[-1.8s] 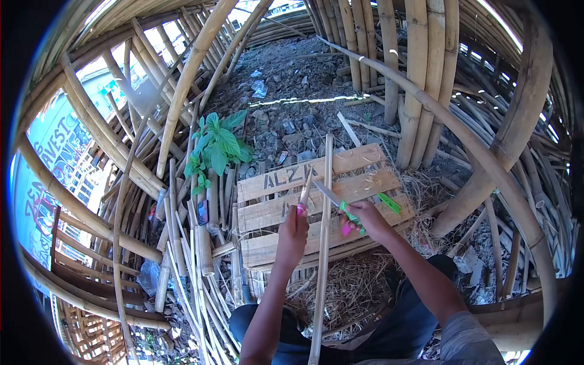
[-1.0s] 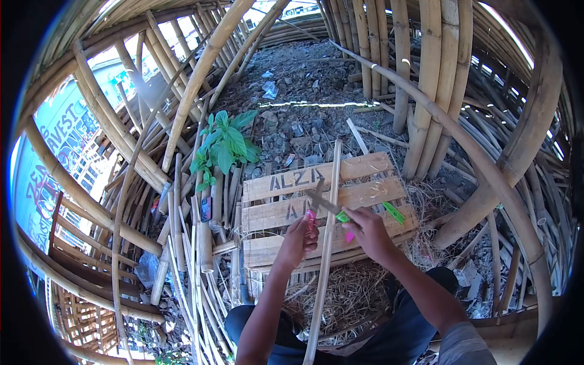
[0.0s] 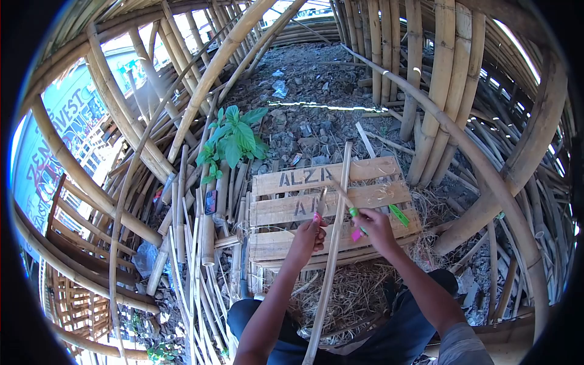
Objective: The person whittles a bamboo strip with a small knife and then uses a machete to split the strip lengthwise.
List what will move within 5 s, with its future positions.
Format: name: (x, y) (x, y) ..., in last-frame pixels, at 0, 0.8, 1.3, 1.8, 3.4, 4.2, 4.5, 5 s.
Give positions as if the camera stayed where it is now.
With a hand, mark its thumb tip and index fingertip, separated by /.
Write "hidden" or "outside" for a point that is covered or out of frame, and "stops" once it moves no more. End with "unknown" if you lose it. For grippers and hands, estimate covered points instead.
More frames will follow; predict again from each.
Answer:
pink-handled knife: (318, 212) (339, 219) (336, 217) (331, 223) (321, 217) (331, 207) (326, 215) (334, 223)
green-handled knife: (350, 207) (351, 208) (350, 213) (349, 212) (348, 211) (343, 219) (345, 212) (336, 222)
left hand: (317, 220)/(325, 226) (339, 225)/(342, 237) (330, 222)/(335, 234) (330, 229)/(332, 236) (324, 226)/(325, 230) (334, 220)/(335, 227) (324, 230)/(322, 231) (332, 235)/(332, 233)
right hand: (360, 215)/(353, 213) (355, 220)/(358, 218) (358, 212)/(356, 225) (352, 226)/(353, 224) (352, 223)/(354, 220) (350, 231)/(352, 226) (352, 222)/(345, 223) (346, 232)/(341, 232)

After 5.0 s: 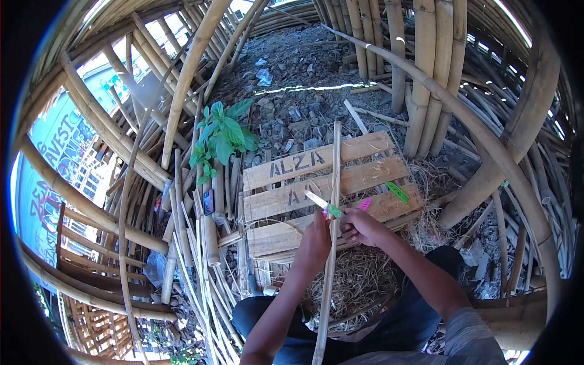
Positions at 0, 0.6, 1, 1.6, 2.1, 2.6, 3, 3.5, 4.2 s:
pink-handled knife: (327, 210) (330, 209) (325, 206) (331, 209) (328, 206) (315, 202) (325, 210) (322, 200) (326, 209)
green-handled knife: (329, 208) (335, 205) (340, 196) (340, 208) (333, 206) (347, 192) (334, 207) (337, 212) (336, 207)
left hand: (326, 223)/(326, 220) (331, 224)/(329, 223) (335, 220)/(336, 224) (338, 218)/(337, 226) (330, 215)/(330, 223) (322, 213)/(324, 221) (326, 224)/(322, 225) (327, 218)/(328, 225) (321, 221)/(323, 220)
right hand: (341, 218)/(337, 218) (344, 219)/(341, 217) (349, 217)/(350, 206) (347, 223)/(348, 214) (349, 225)/(349, 213) (352, 217)/(352, 207) (344, 223)/(340, 221) stops

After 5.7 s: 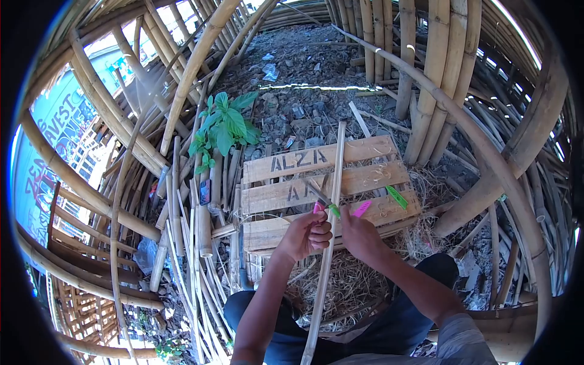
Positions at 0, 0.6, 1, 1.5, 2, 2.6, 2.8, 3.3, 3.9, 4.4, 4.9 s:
pink-handled knife: (319, 201) (321, 198) (321, 197) (315, 194) (315, 199) (338, 206) (347, 210) (351, 211) (355, 204) (354, 209) (341, 220)
green-handled knife: (330, 206) (335, 205) (341, 199) (341, 204) (338, 204) (399, 176) (409, 186) (415, 187) (416, 196) (438, 218) (438, 218)
pink knife sheath: (361, 209) (361, 209) (361, 209) (361, 209) (361, 209) (361, 209) (361, 209) (361, 209) (361, 209) (377, 202) (386, 191)
left hand: (321, 212)/(320, 221) (317, 210)/(317, 219) (312, 219)/(311, 224) (314, 211)/(311, 219) (315, 217)/(314, 223) (337, 215)/(338, 222) (345, 218)/(346, 225) (351, 217)/(351, 223) (352, 216)/(351, 208) (357, 218)/(352, 220) (341, 224)/(339, 238)
right hand: (347, 225)/(345, 209) (346, 223)/(348, 212) (342, 224)/(340, 220) (350, 224)/(353, 213) (343, 225)/(344, 214) (395, 183)/(399, 181) (407, 192)/(411, 187) (408, 195)/(410, 192) (406, 198)/(407, 196) (384, 192)/(385, 191) (399, 179)/(398, 178)

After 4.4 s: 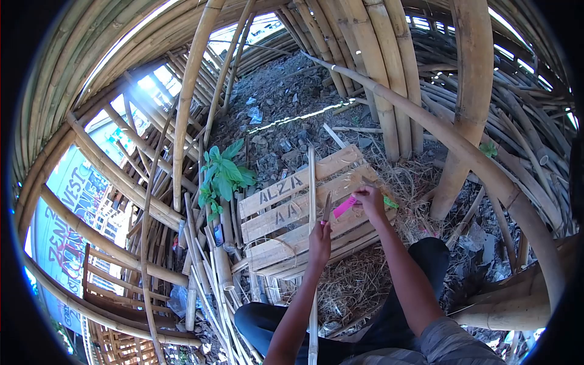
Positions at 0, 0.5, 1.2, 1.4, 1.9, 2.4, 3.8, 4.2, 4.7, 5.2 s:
pink-handled knife: (325, 217) (313, 229) (323, 232) (323, 234) (320, 233) (318, 235) (318, 244) (312, 241) (307, 234) (299, 238)
pink knife sheath: (345, 206) (345, 194) (354, 205) (355, 209) (348, 205) (346, 207) (327, 232) (325, 231) (333, 213) (328, 210)
left hand: (329, 224)/(326, 227) (314, 232)/(317, 244) (320, 237)/(316, 242) (320, 239)/(317, 243) (317, 238)/(315, 247) (314, 239)/(313, 249) (325, 248)/(320, 251) (315, 245)/(309, 244) (305, 243)/(300, 242) (297, 244)/(295, 248)
right hand: (351, 196)/(352, 195) (356, 181)/(356, 180) (361, 189)/(362, 189) (361, 190)/(364, 191) (354, 184)/(364, 193) (352, 185)/(362, 192) (326, 207)/(326, 210) (331, 218)/(335, 223) (341, 207)/(341, 206) (340, 200)/(338, 198)

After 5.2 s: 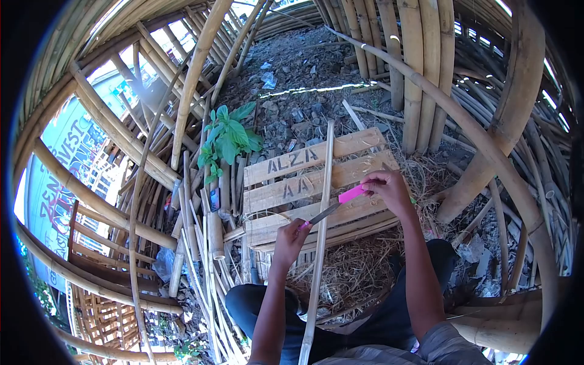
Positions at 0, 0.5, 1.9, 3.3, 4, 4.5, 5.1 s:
pink-handled knife: (314, 220) (312, 221) (362, 181) (356, 173) stops
pink knife sheath: (352, 193) (353, 195) (374, 183) (371, 178) stops
long bamboo strip: (320, 245) (320, 245) (320, 245) (322, 260) (320, 274) (313, 265) (348, 232)
left hand: (309, 225)/(305, 229) (307, 225)/(302, 231) (318, 231)/(306, 216) (197, 275)/(212, 252) (198, 319)/(213, 297) (251, 351)/(263, 340) (260, 362)/(283, 363)
right hand: (365, 185)/(363, 182) (364, 186)/(363, 183) (382, 181)/(382, 183) (297, 208)/(303, 195) (294, 232)/(303, 212) (299, 259)/(297, 259) (339, 184)/(336, 179)

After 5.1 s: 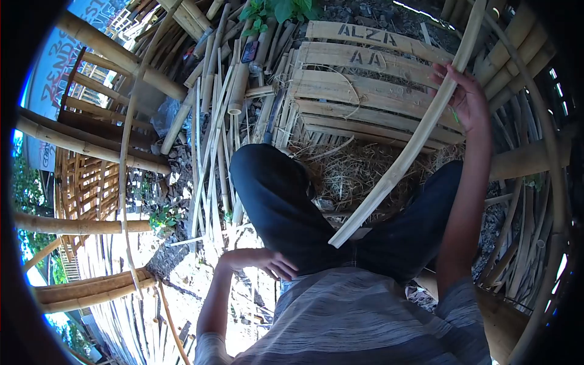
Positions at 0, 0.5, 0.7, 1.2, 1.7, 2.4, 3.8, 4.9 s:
long bamboo strip: (431, 119) (446, 88) (449, 90) (443, 89) (436, 73) (418, 74) (327, 44) (384, 25)
left hand: (266, 247)/(289, 254) (328, 185)/(335, 180) (340, 225)/(339, 238) (389, 213)/(395, 215) (323, 200)/(315, 190) (322, 200)/(312, 188) (254, 127)/(256, 128) (272, 145)/(263, 145)
right hand: (450, 66)/(442, 63) (458, 69)/(455, 65) (458, 72)/(454, 67) (450, 74)/(445, 70) (428, 71)/(425, 67) (408, 82)/(404, 80) (340, 128)/(339, 123) (350, 118)/(349, 112)

